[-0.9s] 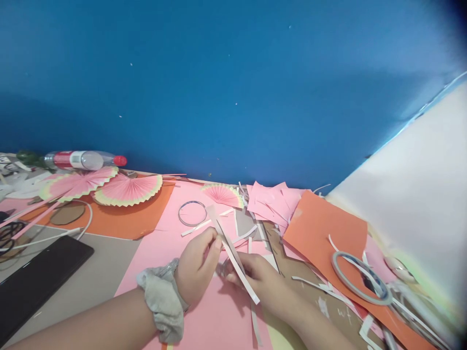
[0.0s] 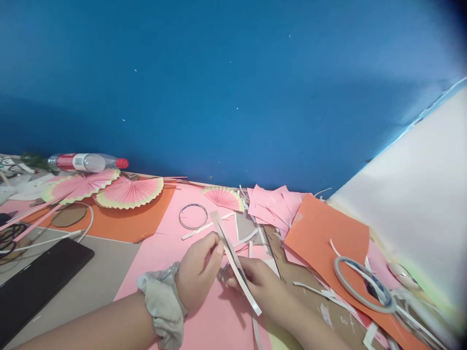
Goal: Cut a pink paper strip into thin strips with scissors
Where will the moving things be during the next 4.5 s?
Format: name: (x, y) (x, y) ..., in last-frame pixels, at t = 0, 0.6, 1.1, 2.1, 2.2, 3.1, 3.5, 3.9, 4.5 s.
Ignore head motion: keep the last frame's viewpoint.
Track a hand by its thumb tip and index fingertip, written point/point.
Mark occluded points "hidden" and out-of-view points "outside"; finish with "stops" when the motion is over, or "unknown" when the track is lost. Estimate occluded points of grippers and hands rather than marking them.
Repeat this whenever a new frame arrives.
pale pink paper strip: (233, 263) (233, 269) (234, 268) (237, 273) (237, 272) (241, 282) stops
right hand: (225, 279)/(238, 286) (227, 280)/(233, 286) (229, 283)/(237, 286) (228, 283)/(237, 288) (227, 282)/(238, 288) (230, 285)/(232, 287) (230, 283)/(235, 286) (232, 285)/(233, 287) (230, 282)/(233, 286)

